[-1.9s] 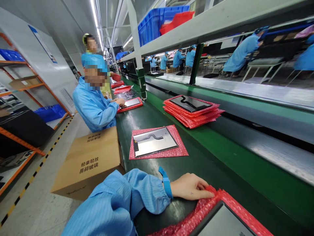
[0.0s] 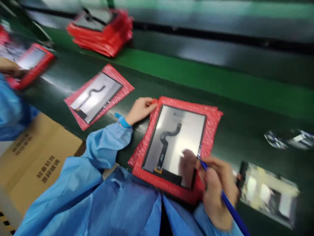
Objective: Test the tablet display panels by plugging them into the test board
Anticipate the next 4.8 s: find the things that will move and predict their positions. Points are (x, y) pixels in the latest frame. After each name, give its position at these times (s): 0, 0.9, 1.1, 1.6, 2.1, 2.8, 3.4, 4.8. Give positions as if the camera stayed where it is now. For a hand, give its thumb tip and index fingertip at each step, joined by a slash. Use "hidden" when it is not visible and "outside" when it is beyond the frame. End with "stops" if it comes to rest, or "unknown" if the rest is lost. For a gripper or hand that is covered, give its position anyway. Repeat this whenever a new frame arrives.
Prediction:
blue marker pen: (225, 198) (204, 198) (249, 215) (275, 203) (293, 207) (243, 185) (240, 183) (225, 180)
orange flex test cable: hidden (212, 167) (212, 167) (231, 172) (228, 168) (222, 161) (221, 160) (207, 160)
blue pen cap: hidden hidden hidden (165, 139) (171, 141) (180, 144) (175, 145) (176, 148)
left hand: (158, 106)/(158, 109) (171, 135)/(181, 129) (174, 142)/(181, 132) (181, 151)/(192, 127) unknown
right hand: (198, 165)/(193, 162) (178, 165)/(183, 182) (220, 174)/(219, 176) (237, 178)/(262, 190) (262, 169)/(259, 179) (215, 157)/(235, 170) (216, 157)/(232, 173) (204, 158)/(218, 172)

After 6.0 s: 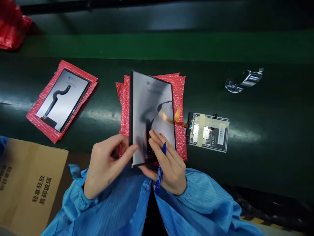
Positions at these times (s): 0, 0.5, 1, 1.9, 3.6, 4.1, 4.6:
tablet display panel: (153, 118) hidden hidden (160, 101) (166, 115) (164, 112) (170, 124)
blue marker pen: (161, 167) (207, 153) (247, 140) (218, 119) hidden hidden hidden
left hand: (138, 145)/(127, 153) (121, 111)/(152, 116) unknown

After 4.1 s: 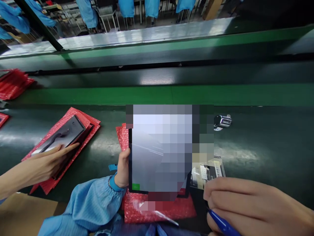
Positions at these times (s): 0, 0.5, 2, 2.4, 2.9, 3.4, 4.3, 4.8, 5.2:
tablet display panel: (160, 151) (168, 164) (167, 163) (166, 164) (167, 167) (165, 163) (162, 155) (159, 152) (157, 151)
blue marker pen: hidden hidden (200, 119) (199, 118) (204, 118) (208, 118) (221, 116) (169, 164) (239, 178)
clear protective film: hidden (169, 168) (135, 118) (135, 120) (134, 118) (130, 118) (164, 161) (161, 153) hidden
left hand: (131, 146)/(137, 147) (148, 149)/(156, 155) unknown

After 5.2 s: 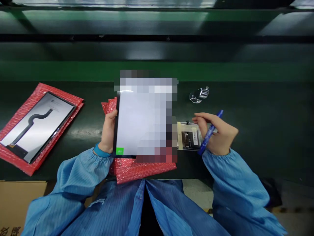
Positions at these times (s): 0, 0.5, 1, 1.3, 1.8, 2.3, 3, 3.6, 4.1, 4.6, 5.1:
tablet display panel: (145, 121) (141, 118) (139, 116) (139, 117) (138, 116) (130, 64) (134, 139) (138, 137) stops
blue marker pen: (210, 132) (198, 135) (197, 135) (199, 135) (198, 135) (190, 121) (194, 103) (172, 140) (169, 142) (170, 145) (183, 135)
orange flex test cable: hidden hidden hidden hidden hidden hidden (173, 122) (159, 130) (157, 131) (156, 134) (168, 123)
left hand: (116, 109)/(127, 109) (112, 109)/(123, 109) (111, 108)/(121, 109) (110, 108)/(121, 109) (110, 108)/(122, 110) (123, 111)/(120, 107) (115, 125)/(126, 120) (149, 134)/(155, 123) (148, 138)/(152, 138) (149, 137)/(147, 139) (100, 116)/(97, 101)
right hand: (198, 119)/(193, 114) (192, 125)/(188, 125) (192, 125)/(188, 125) (194, 124)/(189, 124) (193, 124)/(189, 123) (157, 114)/(162, 107) (171, 102)/(167, 87) (157, 132)/(166, 131) (156, 133)/(164, 134) (155, 134)/(165, 137) (163, 126)/(175, 128)

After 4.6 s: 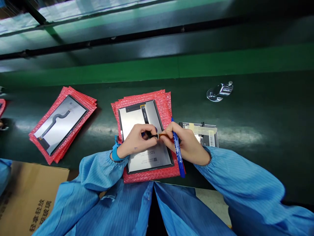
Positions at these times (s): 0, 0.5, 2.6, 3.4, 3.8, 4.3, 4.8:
blue marker pen: (178, 148) (193, 139) hidden (173, 161) (184, 140) (177, 136) (181, 135)
orange flex test cable: (163, 135) (177, 124) (160, 134) (160, 134) (160, 140) (161, 134) (165, 130)
left hand: (155, 138)/(153, 140) (110, 116)/(107, 102) (120, 124)/(121, 125) (138, 111)/(140, 110) (145, 112)/(143, 124) (150, 127)/(149, 134) (156, 131)/(155, 135)
right hand: (162, 135)/(172, 139) (170, 127)/(183, 130) unknown

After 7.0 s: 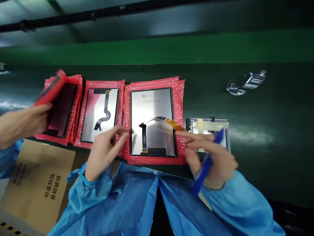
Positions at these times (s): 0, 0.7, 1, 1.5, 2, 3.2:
tablet display panel: (153, 123) (155, 123) (141, 124) (125, 126) (144, 128) (157, 138)
blue marker pen: (208, 163) (159, 167) (181, 175) (231, 192) (231, 136) (205, 169)
left hand: (128, 132)/(128, 133) (132, 148)/(135, 152) (155, 145)/(163, 142) (91, 126)/(99, 115) (116, 119)/(125, 113) (127, 136)/(135, 132)
right hand: (182, 145)/(185, 144) (148, 158)/(150, 142) unknown

